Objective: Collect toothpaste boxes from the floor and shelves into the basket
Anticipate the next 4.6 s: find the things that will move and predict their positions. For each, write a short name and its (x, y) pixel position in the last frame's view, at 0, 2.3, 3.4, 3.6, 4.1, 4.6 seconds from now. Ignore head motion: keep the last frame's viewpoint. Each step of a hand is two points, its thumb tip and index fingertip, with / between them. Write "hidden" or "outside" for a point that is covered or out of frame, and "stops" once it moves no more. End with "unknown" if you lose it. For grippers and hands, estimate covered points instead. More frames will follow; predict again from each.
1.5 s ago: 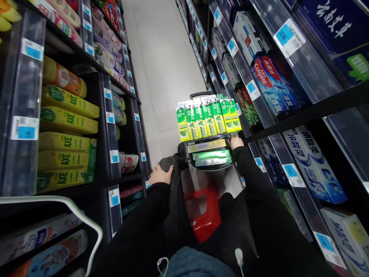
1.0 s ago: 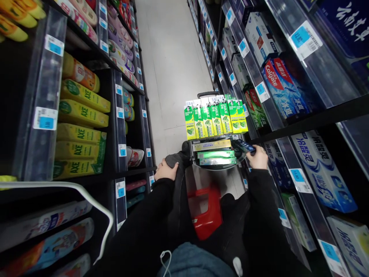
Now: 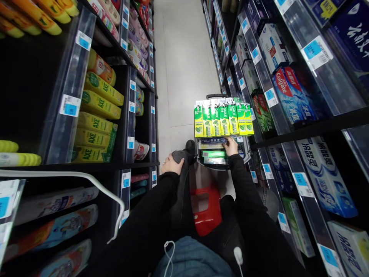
right hand: (224, 144)/(222, 138) (238, 153)/(244, 155) (238, 151)/(245, 151) (235, 148)/(243, 149) (244, 152)/(246, 145) (243, 152)/(238, 145)

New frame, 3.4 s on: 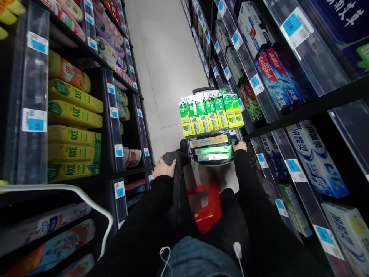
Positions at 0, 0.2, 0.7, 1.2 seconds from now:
right hand: (231, 145)/(239, 143) (229, 142)/(237, 142) (237, 145)/(239, 138) (236, 145)/(231, 138)

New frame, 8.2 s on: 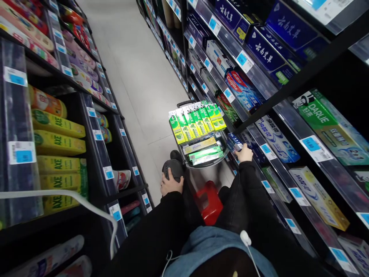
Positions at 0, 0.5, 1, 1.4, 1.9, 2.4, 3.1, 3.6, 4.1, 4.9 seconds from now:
pair of purple-blue toothpaste boxes: (235, 143) (221, 139) (221, 139) (222, 139) (223, 139) (223, 139) (225, 142) (226, 144) (227, 146) (230, 153)
right hand: (236, 152)/(242, 147) (227, 147)/(228, 140) (225, 144)/(227, 137) (228, 145)/(230, 142) (228, 143)/(231, 140) (226, 142)/(230, 139) (228, 147)/(233, 144) (230, 149)/(235, 145) (229, 151)/(233, 149) (236, 157)/(242, 156)

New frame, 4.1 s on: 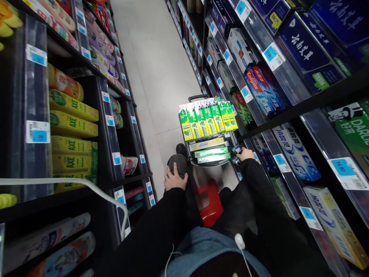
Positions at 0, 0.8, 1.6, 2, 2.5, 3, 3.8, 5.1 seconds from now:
pair of purple-blue toothpaste boxes: (235, 148) (237, 156) (230, 140) (228, 140) (228, 139) (232, 148) (234, 147) (229, 141)
right hand: (237, 154)/(241, 152) (244, 162)/(250, 161) (234, 143)/(237, 140) (229, 141)/(232, 141) (226, 138)/(229, 138) (234, 158)/(238, 152) (239, 153)/(240, 151) (232, 133)/(231, 137)

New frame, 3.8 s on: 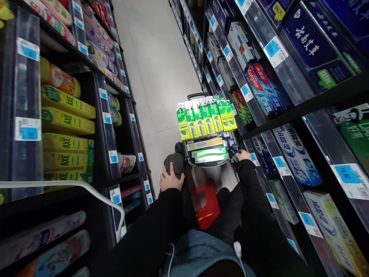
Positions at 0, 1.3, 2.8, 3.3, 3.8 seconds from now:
pair of purple-blue toothpaste boxes: (232, 148) (228, 141) (226, 137) stops
right hand: (237, 154)/(239, 152) (230, 133)/(230, 137) unknown

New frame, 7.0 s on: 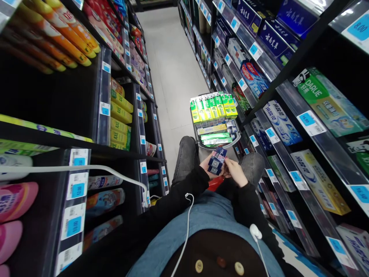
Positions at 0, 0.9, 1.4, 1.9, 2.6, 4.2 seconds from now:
purple toothpaste box: (220, 160) (235, 151) (232, 165) (229, 178) (233, 136) hidden
purple toothpaste box: (214, 163) (223, 148) (234, 159) (230, 160) (183, 160) (180, 158)
left hand: (215, 151)/(226, 157) (227, 157)/(220, 145) (234, 161)/(232, 152) (237, 169)/(230, 149) (183, 152)/(190, 152) (177, 150)/(187, 151)
right hand: (224, 157)/(223, 166) (225, 164)/(228, 155) unknown

